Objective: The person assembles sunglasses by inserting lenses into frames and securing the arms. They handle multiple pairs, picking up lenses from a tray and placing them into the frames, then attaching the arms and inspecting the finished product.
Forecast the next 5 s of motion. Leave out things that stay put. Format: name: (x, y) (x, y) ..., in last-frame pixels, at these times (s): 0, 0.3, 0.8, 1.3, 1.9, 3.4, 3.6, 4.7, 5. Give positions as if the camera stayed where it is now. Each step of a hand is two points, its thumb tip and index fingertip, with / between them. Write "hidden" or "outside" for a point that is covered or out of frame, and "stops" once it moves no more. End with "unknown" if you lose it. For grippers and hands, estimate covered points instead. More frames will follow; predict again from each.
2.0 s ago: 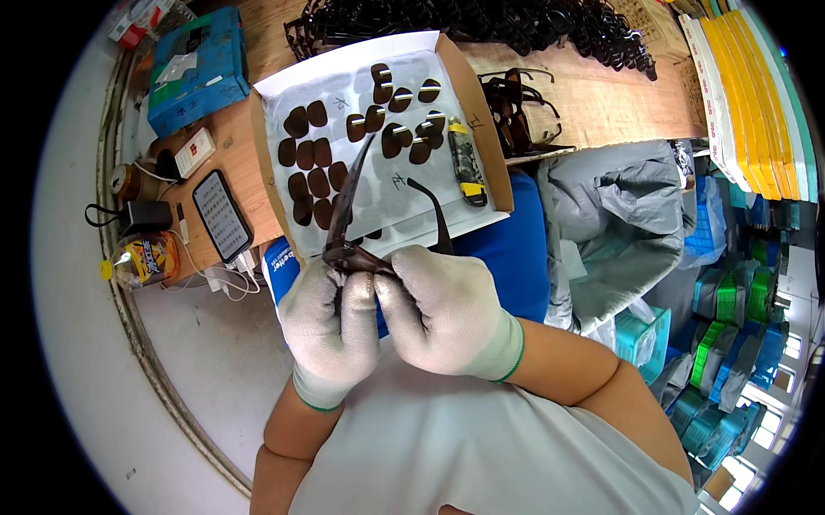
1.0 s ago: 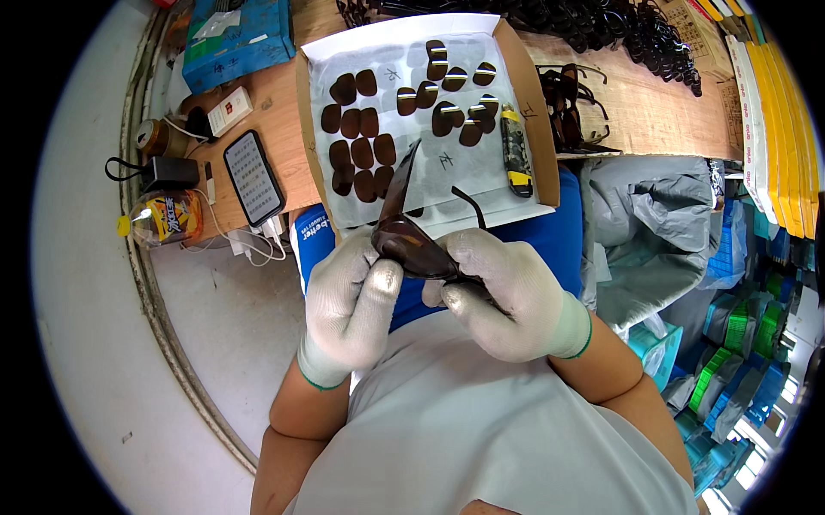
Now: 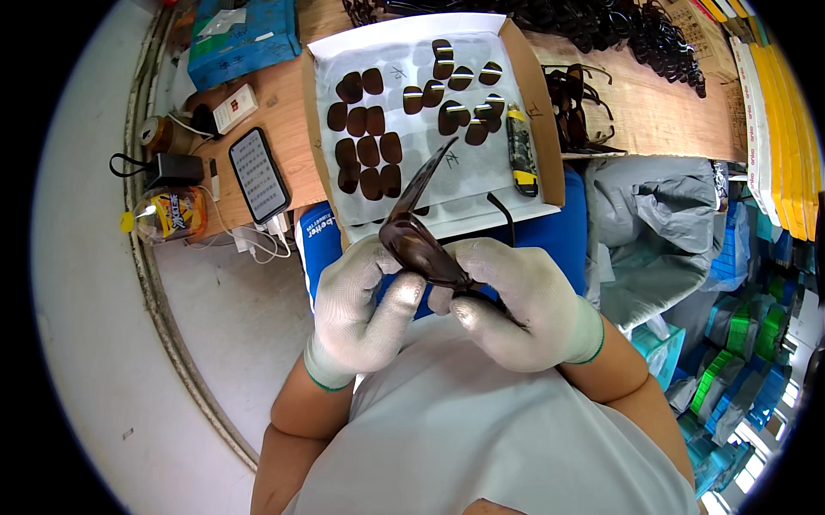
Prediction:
dark brown sunglasses: (441, 268) (439, 262) (439, 270) (474, 232) (446, 283) (586, 104) (581, 106) (594, 107) (594, 107)
dark brown sunglasses: hidden hidden hidden hidden hidden hidden (332, 15) (465, 254) (439, 273)
left hand: (417, 279)/(424, 270) (409, 269)/(430, 258) (391, 228)/(411, 223) (437, 217)/(458, 211) (442, 299)/(441, 290) (341, 20)/(336, 16) (337, 12)/(336, 12) (463, 272)/(466, 253) (439, 292)/(449, 279)
right hand: (467, 307)/(434, 268) (460, 309)/(426, 254) (468, 307)/(421, 226) (496, 257)/(467, 199) (471, 300)/(486, 295) (595, 124)/(595, 112) (587, 122)/(592, 108) (464, 119)/(472, 108) (457, 112)/(467, 98)

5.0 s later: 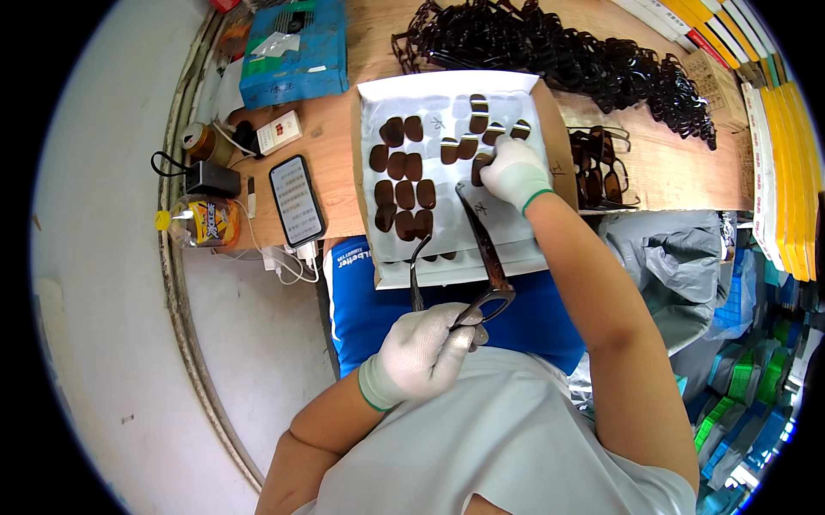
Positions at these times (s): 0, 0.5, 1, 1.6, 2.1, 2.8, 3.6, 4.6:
dark brown sunglasses: (467, 313) (459, 287) (472, 295) (475, 309) (473, 315) (464, 312) (451, 290) (482, 320)
brown tinted lens: hidden (504, 299) (486, 288) (491, 300) (490, 307) (481, 305) (469, 282) (500, 314)
left hand: (465, 329)/(475, 319) (456, 307)/(459, 287) (472, 310)/(473, 305) (474, 323)/(480, 319) (472, 330)/(467, 323) (464, 328)/(464, 310) (443, 307)/(451, 295) (472, 337)/(479, 318)
right hand: (487, 166)/(495, 153) (507, 301)/(499, 275) (502, 289)/(495, 294) (507, 298)/(499, 310) (505, 306)/(496, 317) (493, 307)/(510, 315) (482, 295)/(488, 296) (525, 309)/(490, 308)

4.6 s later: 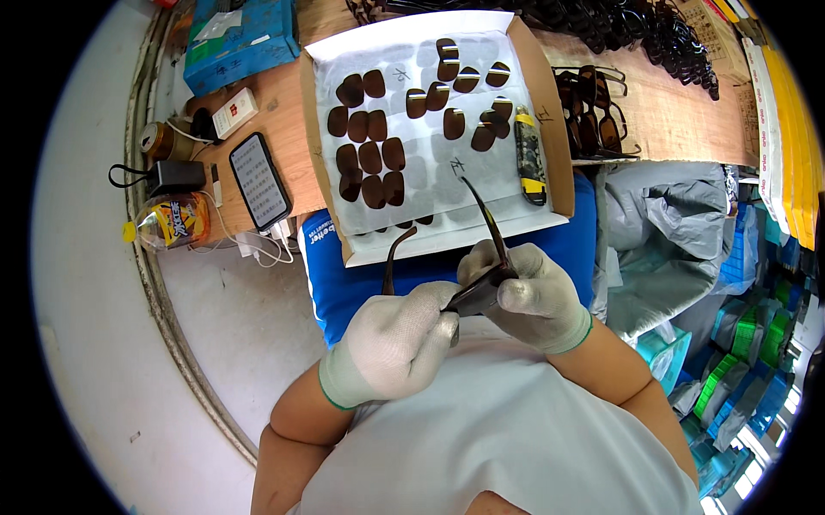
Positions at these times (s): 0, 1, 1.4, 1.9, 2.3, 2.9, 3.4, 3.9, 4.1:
dark brown sunglasses: (459, 301) (452, 290) (462, 303) (459, 260) (508, 269) (567, 180) (494, 229) (467, 270) (465, 274)
brown tinted lens: (478, 295) (477, 281) (487, 286) (479, 250) (523, 265) (573, 213) hidden hidden hidden
brown tinted lens: (374, 82) (374, 82) (374, 82) (374, 82) (374, 82) (371, 82) (467, 232) (461, 269) (457, 273)
left hand: (449, 320)/(456, 297) (448, 309)/(437, 301) (463, 328)/(445, 309) (450, 283)/(439, 266) (480, 276)/(480, 259) (379, 81)/(366, 76) (458, 244)/(454, 220) (444, 272)/(448, 258) (447, 277)/(456, 256)
right hand: (508, 288)/(467, 285) (487, 305)/(467, 283) (487, 302)/(478, 291) (469, 275)/(463, 262) (521, 283)/(525, 243) (573, 234)/(567, 155) (496, 268)/(479, 249) (481, 286)/(459, 290) (477, 287)/(459, 293)

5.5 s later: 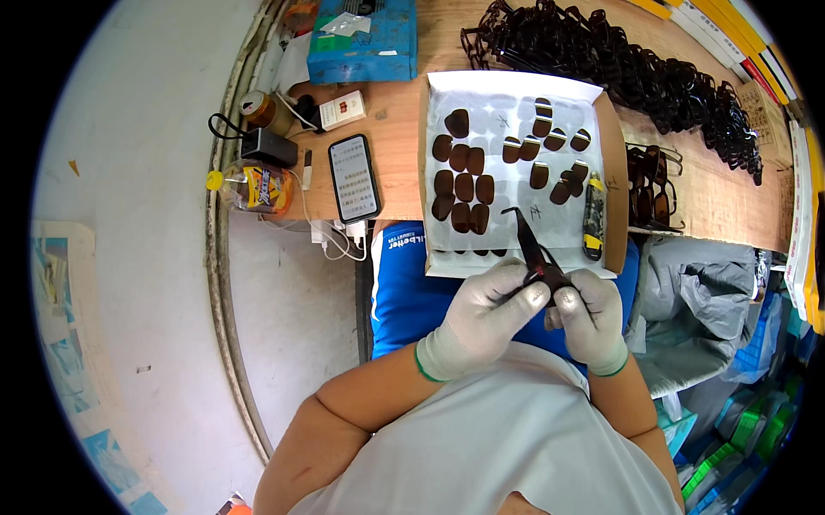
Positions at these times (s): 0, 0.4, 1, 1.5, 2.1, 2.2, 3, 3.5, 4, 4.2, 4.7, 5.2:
dark brown sunglasses: (552, 283) (545, 300) (531, 295) (524, 299) (536, 316) (537, 325) (522, 292) (524, 293) (524, 291) (528, 291) (537, 287) (540, 284)
brown tinted lens: (552, 282) (546, 299) (526, 293) (513, 286) (532, 314) (533, 324) (513, 286) (513, 287) (513, 276) (514, 278) (523, 285) (522, 284)
left hand: (548, 293)/(560, 296) (539, 306)/(545, 307) (523, 295)/(531, 302) (499, 275)/(512, 281) (524, 321)/(535, 331) (526, 334)/(534, 340) (506, 303)/(506, 297) (513, 296)/(507, 293) (498, 282)/(503, 278) (501, 286)/(508, 283) (516, 302)/(526, 289) (527, 302)/(523, 290)
right hand: (559, 291)/(549, 298) (553, 316)/(535, 312) (532, 314)/(533, 328) (529, 318)/(515, 308) (538, 342)/(532, 345) (540, 352)/(535, 354) (520, 314)/(520, 312) (523, 308)/(536, 318) (538, 326)/(515, 297) (539, 326)/(514, 293) (546, 311)/(529, 293) (558, 307)/(551, 269)

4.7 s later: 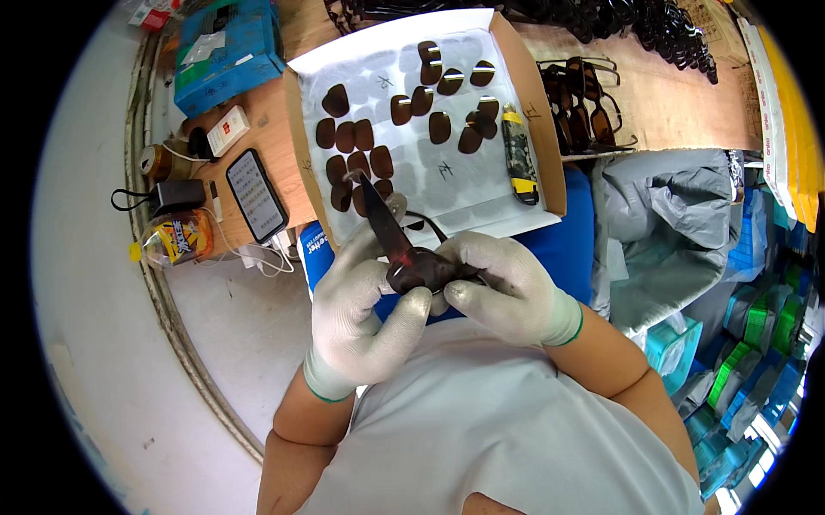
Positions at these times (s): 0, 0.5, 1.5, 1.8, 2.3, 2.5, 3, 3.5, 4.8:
dark brown sunglasses: (441, 272) (441, 269) (444, 287) (444, 288) (444, 279) (442, 279) (411, 293) (633, 87) (611, 101)
brown tinted lens: (423, 273) (418, 274) (420, 302) (428, 306) (419, 295) (416, 291) (373, 278) hidden hidden
brown tinted lens: (401, 109) (401, 109) (401, 109) (401, 109) (401, 109) (401, 109) (401, 109) (401, 109) (418, 180)
left hand: (417, 296)/(424, 280) (426, 296)/(420, 281) (440, 333)/(429, 294) (450, 338)/(436, 296) (437, 339)/(427, 284) (423, 328)/(425, 286) (381, 308)/(381, 260) (313, 22)/(291, 13) (379, 306)/(378, 294)
right hand: (462, 295)/(433, 280) (475, 288)/(449, 247) (474, 287)/(474, 288) (474, 295)/(468, 294) (476, 298)/(472, 306) (473, 294)/(474, 299) (470, 344)/(408, 272) (623, 105)/(626, 95) (424, 179)/(425, 168)

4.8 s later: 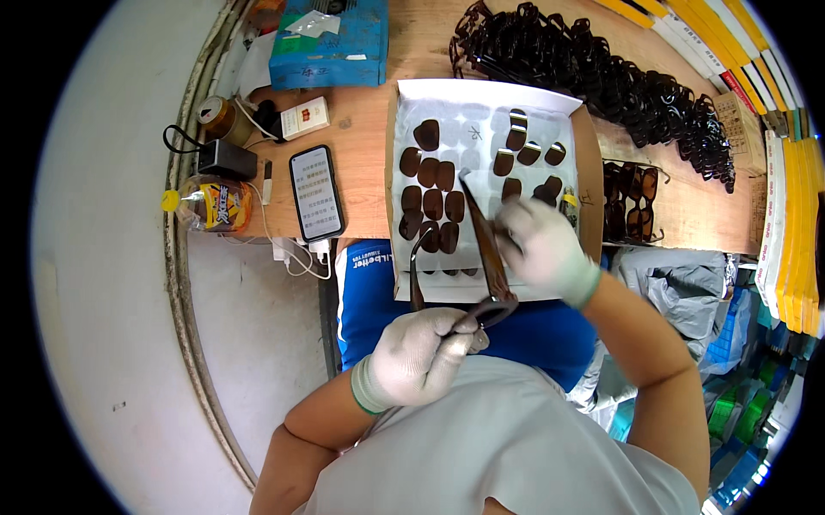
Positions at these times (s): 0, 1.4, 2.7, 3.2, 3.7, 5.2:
dark brown sunglasses: (470, 317) (496, 338) (492, 341) (508, 359) (506, 362) (513, 324)
brown tinted lens: (504, 236) (518, 334) (511, 336) (524, 361) (524, 363) (532, 322)
left hand: (464, 336)/(462, 326) (486, 350)/(491, 342) (485, 360)/(490, 339) (491, 379)/(502, 357) (490, 378)/(497, 371) (505, 340)/(513, 313)
right hand: (502, 235)/(506, 226) (530, 335)/(512, 340) (514, 342)/(511, 341) (538, 374)/(518, 357) (525, 371)/(514, 360) (517, 338)/(519, 324)

